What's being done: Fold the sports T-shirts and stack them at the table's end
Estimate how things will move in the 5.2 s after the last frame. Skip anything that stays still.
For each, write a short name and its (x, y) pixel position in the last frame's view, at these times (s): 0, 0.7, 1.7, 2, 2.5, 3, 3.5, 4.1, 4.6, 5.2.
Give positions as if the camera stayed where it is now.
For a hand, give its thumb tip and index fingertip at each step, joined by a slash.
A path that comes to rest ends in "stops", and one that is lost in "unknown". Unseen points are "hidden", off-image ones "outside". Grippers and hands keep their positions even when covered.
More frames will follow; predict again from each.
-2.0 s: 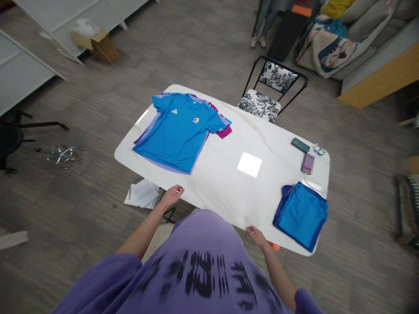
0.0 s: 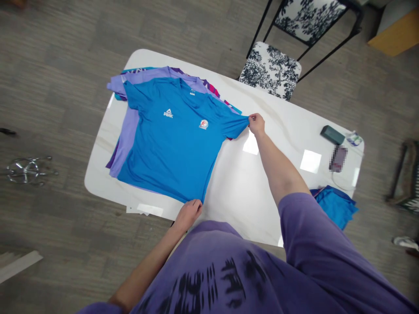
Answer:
blue sports T-shirt: (177, 138) (283, 179) (293, 189) (278, 181) (283, 172) (280, 172) (278, 177) (275, 190) (269, 185) (263, 185)
left hand: (200, 207)/(201, 209) (296, 236)/(297, 238) (270, 179)/(266, 165) (279, 144)/(272, 130) (268, 155)/(264, 139) (264, 147)/(259, 132) (250, 214)/(247, 198) (246, 201)/(240, 183) (235, 159)/(234, 149) (227, 146)/(224, 141)
right hand: (251, 119)/(249, 117) (328, 159)/(326, 158) (300, 185)/(306, 173) (296, 150)/(300, 142) (296, 164)/(307, 156) (310, 162)/(321, 155) (280, 219)/(293, 210) (277, 236)/(281, 223) (226, 225)/(228, 223) (220, 230)/(220, 228)

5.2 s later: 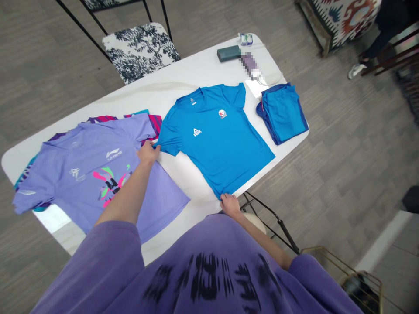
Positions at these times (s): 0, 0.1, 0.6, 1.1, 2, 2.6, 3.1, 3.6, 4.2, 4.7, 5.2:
blue sports T-shirt: (219, 141) (220, 141) (223, 140) (235, 134) (238, 135) (239, 131) (228, 140) (228, 145) (233, 144) (232, 148) (240, 165)
left hand: (160, 146)/(155, 145) (160, 146)/(155, 144) (162, 135)/(159, 135) (213, 101)/(208, 102) (252, 91)/(246, 90) (244, 77)/(240, 81) (217, 110)/(209, 107) (233, 142)/(227, 131) (252, 195)/(252, 187) (249, 196)/(248, 192) (257, 213)/(255, 210)
right hand: (223, 202)/(222, 200) (223, 202)/(222, 202) (232, 206)/(231, 205) (256, 183)/(256, 179) (283, 148)/(282, 146) (283, 150)/(279, 151) (254, 172)/(251, 170) (261, 174)/(257, 168) (277, 171)/(268, 170) (273, 171)/(268, 173) (283, 191)/(279, 190)

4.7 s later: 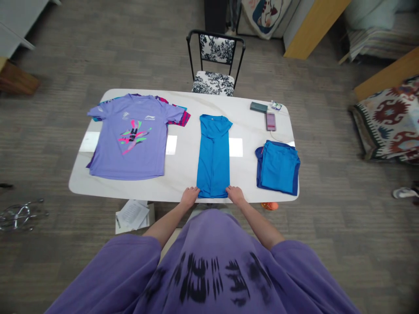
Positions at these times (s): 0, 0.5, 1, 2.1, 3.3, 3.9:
blue sports T-shirt: (214, 157) (204, 169) (209, 138) (213, 138) (242, 158) (298, 157)
left hand: (198, 195)/(201, 194) (190, 208)/(193, 207) (195, 141)/(194, 143) (205, 127)/(199, 122) (225, 155)/(220, 153) (280, 148)/(274, 142)
right hand: (230, 193)/(227, 193) (223, 208)/(221, 206) (230, 143)/(229, 142) (225, 130)/(230, 128) (261, 165)/(263, 165) (308, 151)/(313, 146)

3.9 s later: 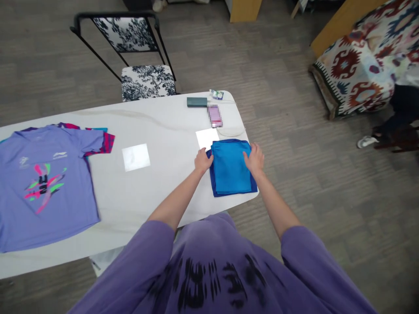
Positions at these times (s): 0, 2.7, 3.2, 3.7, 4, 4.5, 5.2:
blue sports T-shirt: (231, 167) (226, 160) stops
lavender printed T-shirt: (43, 186) (22, 190) (23, 191) (23, 192) (55, 188) (129, 173) (153, 169)
left hand: (214, 157)/(208, 150) (57, 229)/(58, 229) (53, 230)/(54, 231) (56, 233)/(59, 233) (83, 230)/(87, 229) (163, 212)/(166, 211) (150, 199)/(133, 190)
right hand: (244, 154)/(249, 145) (43, 160)/(49, 159) (53, 149)/(57, 148) (60, 147)/(64, 144) (96, 143)/(99, 139) (169, 135)/(172, 133) (171, 139)/(174, 130)

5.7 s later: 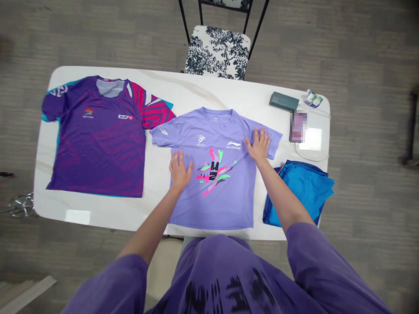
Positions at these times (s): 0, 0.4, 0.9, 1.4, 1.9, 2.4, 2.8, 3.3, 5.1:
lavender printed T-shirt: (214, 169) (212, 162) (212, 162) (206, 174) (200, 171) (206, 169) (204, 171) (219, 178) (239, 183)
left hand: (192, 164)/(182, 152) (191, 128)/(181, 118) (190, 198)/(181, 183) (172, 197)/(163, 181) (140, 131)/(139, 126) (146, 133)/(144, 130) (148, 128)/(147, 125) (223, 113)/(221, 115) (282, 138)/(276, 139)
right hand: (248, 140)/(257, 129) (250, 137)/(259, 127) (232, 199)/(239, 184) (218, 222)/(225, 204) (158, 227)/(162, 225) (157, 221)/(161, 218) (157, 226)/(158, 224) (191, 240)/(191, 238) (253, 241)/(251, 239)

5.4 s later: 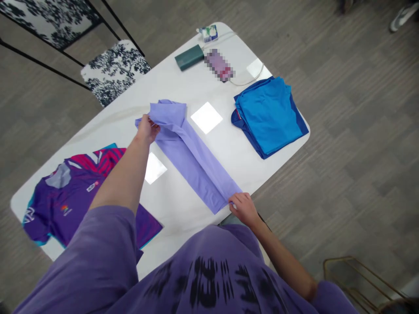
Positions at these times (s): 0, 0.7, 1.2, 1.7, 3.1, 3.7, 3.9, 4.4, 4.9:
lavender printed T-shirt: (192, 158) (183, 164) (190, 167) (190, 172) (176, 153) (177, 149) (180, 150) (174, 156) (237, 190)
left hand: (154, 110)/(156, 119) (196, 179)/(195, 162) (210, 221)/(212, 214) (210, 227)/(213, 223) (165, 147)/(158, 138) (150, 140)/(138, 137) (152, 143)/(146, 144) (142, 165)/(139, 167) (214, 229)/(209, 224)
right hand: (231, 204)/(228, 203) (220, 198)/(214, 187) (241, 200)/(234, 197) (239, 203)/(235, 202) (166, 143)/(160, 134) (173, 125)/(173, 114) (179, 124)/(180, 120) (184, 135)/(184, 133) (289, 183)/(286, 176)

